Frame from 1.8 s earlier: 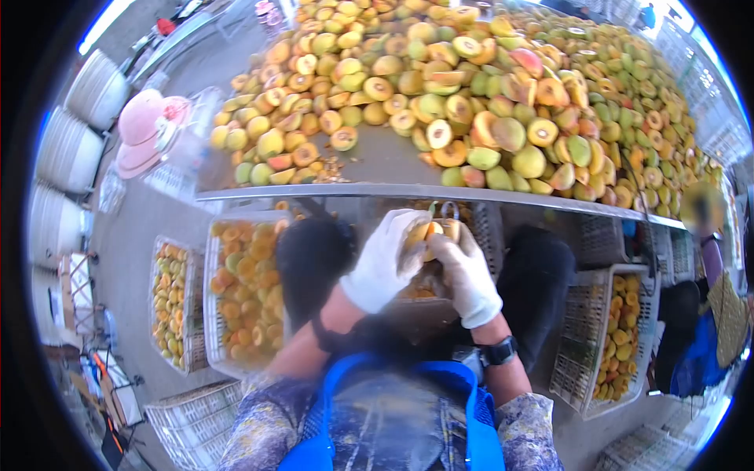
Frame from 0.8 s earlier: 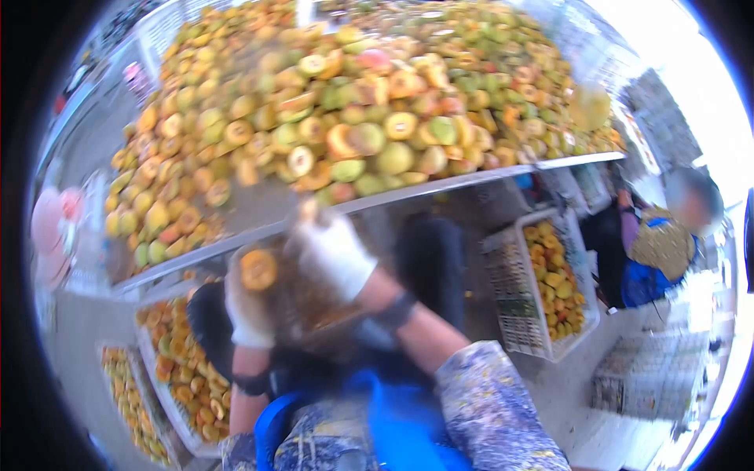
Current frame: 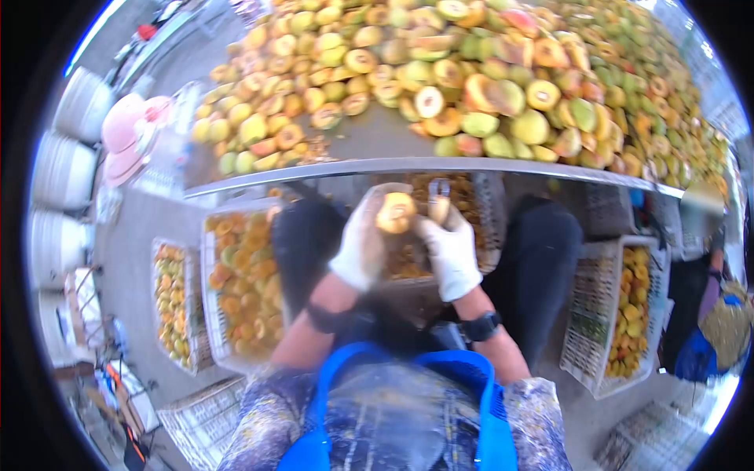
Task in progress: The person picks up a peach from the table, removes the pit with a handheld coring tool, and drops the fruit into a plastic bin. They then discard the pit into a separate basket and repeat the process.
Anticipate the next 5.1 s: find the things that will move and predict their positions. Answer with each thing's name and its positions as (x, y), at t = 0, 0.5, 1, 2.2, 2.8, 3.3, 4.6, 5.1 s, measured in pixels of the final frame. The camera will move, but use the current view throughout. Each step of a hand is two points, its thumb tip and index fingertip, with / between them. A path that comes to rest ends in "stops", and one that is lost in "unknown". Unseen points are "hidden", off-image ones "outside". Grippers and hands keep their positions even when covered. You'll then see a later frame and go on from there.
wooden-handled coring tool: (438, 205) (410, 219) (395, 229) (385, 236) (388, 237) (399, 258) (426, 209) (448, 209)
orange peach half: (396, 213) (382, 207) (387, 214) (386, 221) (391, 220) (398, 230) hidden hidden
yellow-green peach half: (326, 115) (326, 115) (326, 115) (326, 115) (326, 115) (326, 115) (341, 114) (412, 213)
left hand: (379, 193)/(402, 189) (364, 188)/(389, 182) (385, 194)/(394, 192) (382, 183)/(393, 206) (385, 188)/(398, 213) (385, 183)/(403, 223) (338, 125)/(347, 102) (407, 224)/(415, 188)
right hand: (418, 215)/(420, 208) (405, 227)/(400, 235) (383, 238)/(386, 229) (388, 236)/(378, 263) (391, 232)/(385, 268) (407, 239)/(402, 282) (429, 200)/(410, 214) (429, 217)/(424, 204)

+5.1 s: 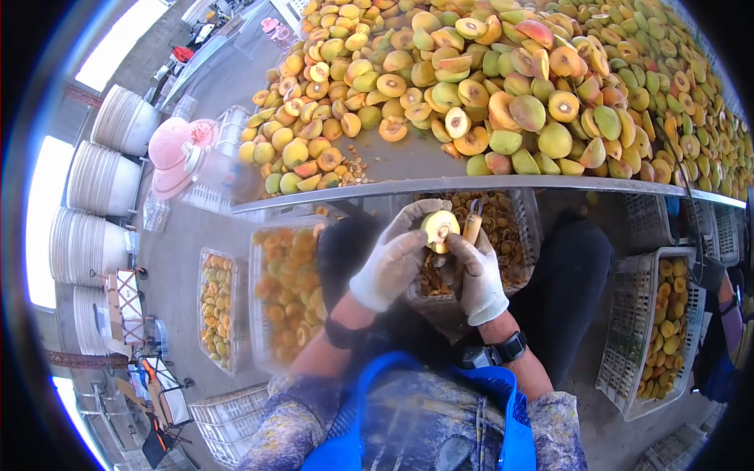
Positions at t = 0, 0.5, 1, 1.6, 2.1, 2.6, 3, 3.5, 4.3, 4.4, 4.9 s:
wooden-handled coring tool: (472, 226) (443, 239) (431, 249) (427, 253) (427, 251) (422, 253) (422, 264) (428, 254) (440, 277) (432, 271) (460, 260)
yellow-green peach half: (439, 231) (426, 229) (425, 232) (402, 238) (394, 238) (403, 234) (409, 237) (423, 234) (413, 256) (406, 252) (220, 259)
left hand: (431, 241)/(440, 207) (414, 206)/(435, 208) (420, 206)/(434, 219) (415, 211)/(424, 215) (404, 211)/(420, 220) (396, 203)/(421, 226) (402, 204)/(425, 233) (420, 202)/(435, 226) (436, 209)/(449, 234) (426, 194)/(449, 222) (238, 253)/(246, 258)
right hand: (454, 234)/(451, 222) (439, 242)/(435, 245) (427, 249)/(425, 254) (425, 256)/(412, 266) (419, 256)/(413, 256) (417, 253)/(410, 257) (427, 249)/(417, 276) (425, 248)/(419, 273) (455, 257)/(440, 292) (449, 251)/(436, 293) (469, 246)/(448, 247)

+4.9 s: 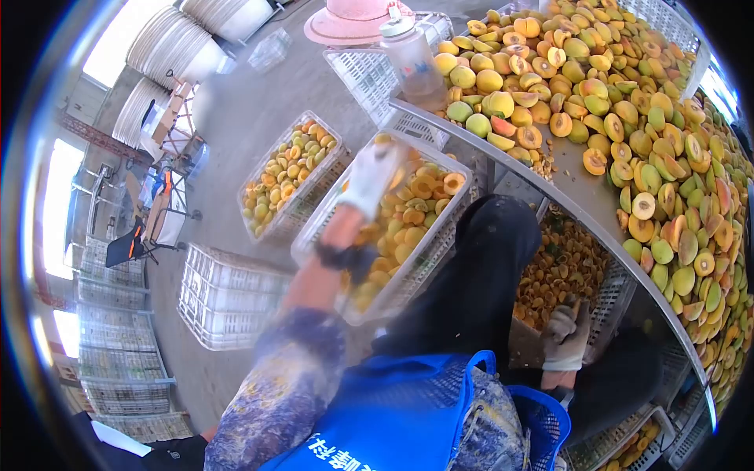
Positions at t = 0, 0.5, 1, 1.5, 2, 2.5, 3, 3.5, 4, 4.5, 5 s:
wooden-handled coring tool: (576, 310) (543, 303) (559, 288) (601, 293) (597, 317) (587, 312) (581, 290) (575, 306) (598, 313) (574, 307) (561, 305)
yellow peach half with leaf: (594, 161) (594, 161) (594, 161) (594, 161) (594, 161) (594, 161) (598, 166) (582, 252) (565, 286) (574, 287) (569, 293)
left hand: (402, 151)/(401, 161) (425, 204)/(413, 185) (420, 159)/(416, 141) (592, 198)/(599, 197) (581, 294)/(592, 285) (575, 293)/(576, 288) (601, 170)/(594, 144) (598, 235)/(597, 237) (582, 279)/(574, 266) (588, 265)/(586, 273) (591, 266)/(582, 280)
right hand: (589, 304)/(577, 293) (557, 291)/(540, 291) (561, 280)/(565, 269) (614, 297)/(598, 263) (619, 306)/(608, 273) (609, 300)/(592, 276) (598, 285)/(575, 275) (581, 296)/(578, 296) (609, 312)/(581, 310) (572, 314)/(553, 312) (566, 308)/(549, 300)

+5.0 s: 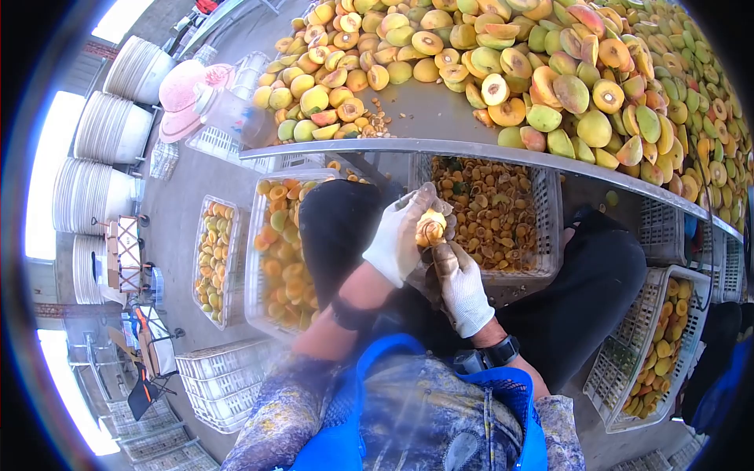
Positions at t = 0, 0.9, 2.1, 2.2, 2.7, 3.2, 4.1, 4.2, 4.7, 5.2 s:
wooden-handled coring tool: (437, 244) (439, 251) (438, 248) (441, 251) (463, 269) (466, 250) (442, 233) (445, 232) (460, 233) (438, 213)
yellow peach half with leaf: (430, 228) (446, 226) (446, 219) (453, 219) hidden hidden hidden hidden hidden hidden
pale green peach half: hidden hidden hidden hidden hidden hidden (463, 94) (455, 80) (418, 184) (435, 198)
left hand: (432, 189)/(439, 206) (436, 200)/(450, 219) (444, 193)/(459, 217) (443, 189)/(457, 212) (499, 192)/(498, 234) (276, 159)/(265, 156) (473, 112)/(473, 77) (469, 92)/(461, 61) (405, 158)/(430, 160) (426, 171)/(443, 181)
right hand: (436, 245)/(429, 245) (454, 235)/(425, 265) (450, 232)/(429, 265) (452, 231)/(434, 266) (478, 246)/(462, 287) (473, 231)/(466, 252) (451, 220)/(436, 236) (453, 220)/(434, 230) (458, 227)/(441, 240) (428, 222)/(431, 216)

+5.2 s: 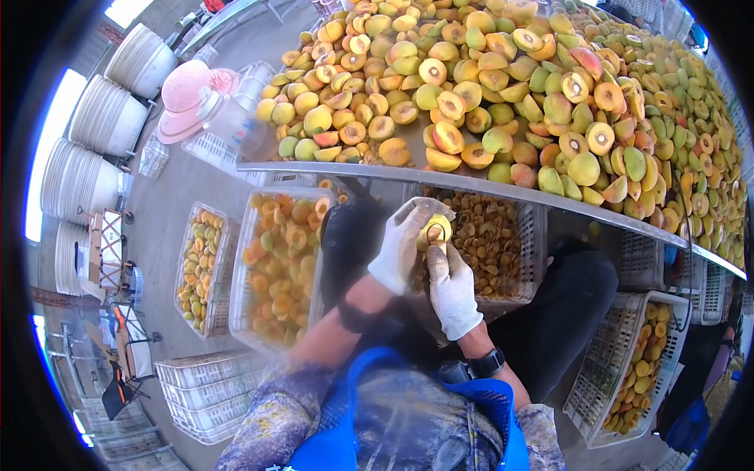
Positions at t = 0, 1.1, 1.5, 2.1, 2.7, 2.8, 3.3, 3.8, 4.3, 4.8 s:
wooden-handled coring tool: (437, 244) (437, 248) (427, 251) (426, 245) (432, 251) (431, 249) (435, 254) (442, 254) stops
pale green peach half: (436, 230) (438, 228) (431, 232) (430, 226) (437, 234) (435, 228) (441, 235) (450, 235) stops
left hand: (429, 205)/(444, 214) (434, 205)/(441, 211) (429, 206)/(435, 213) (424, 200)/(434, 208) (433, 199)/(439, 213) (427, 197)/(438, 211) (435, 193)/(447, 218) (449, 196)/(457, 221) (464, 210)/(467, 226) (461, 199)/(466, 222)
right hand: (428, 252)/(429, 246) (429, 257)/(437, 250) (423, 257)/(427, 256) (423, 252)/(421, 248) (423, 263)/(420, 251) (426, 257)/(423, 247) (428, 255)/(422, 260) (437, 253)/(426, 261) (448, 248)/(433, 270) (456, 249)/(437, 277)

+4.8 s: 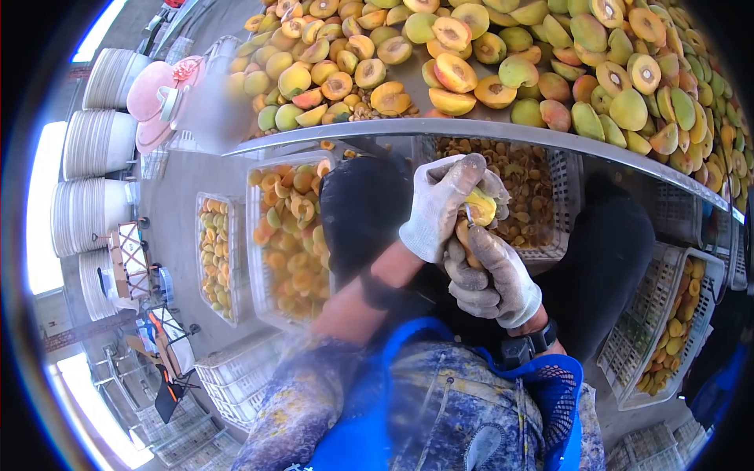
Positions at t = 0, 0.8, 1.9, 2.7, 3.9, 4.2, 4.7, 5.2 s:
wooden-handled coring tool: (468, 239) (483, 239) (479, 218) (466, 217) (471, 235) (468, 265) (494, 273) (507, 296)
golden peach half: (370, 73) (370, 73) (455, 195) (465, 208) (489, 230) (487, 243) (512, 242) hidden
left hand: (483, 162)/(492, 187) (275, 264)/(263, 252) (453, 163)/(467, 159) (474, 169)/(483, 188) (485, 164)/(489, 210) (479, 182)/(482, 224) (484, 146)/(499, 210) (232, 212)/(225, 204)
right hand: (481, 225)/(460, 263) (501, 224)/(474, 240) (467, 231)/(466, 230) (460, 228)/(464, 220) (471, 251)/(452, 246) (483, 246)/(457, 283) (514, 249)/(486, 304) (553, 324)/(437, 247)

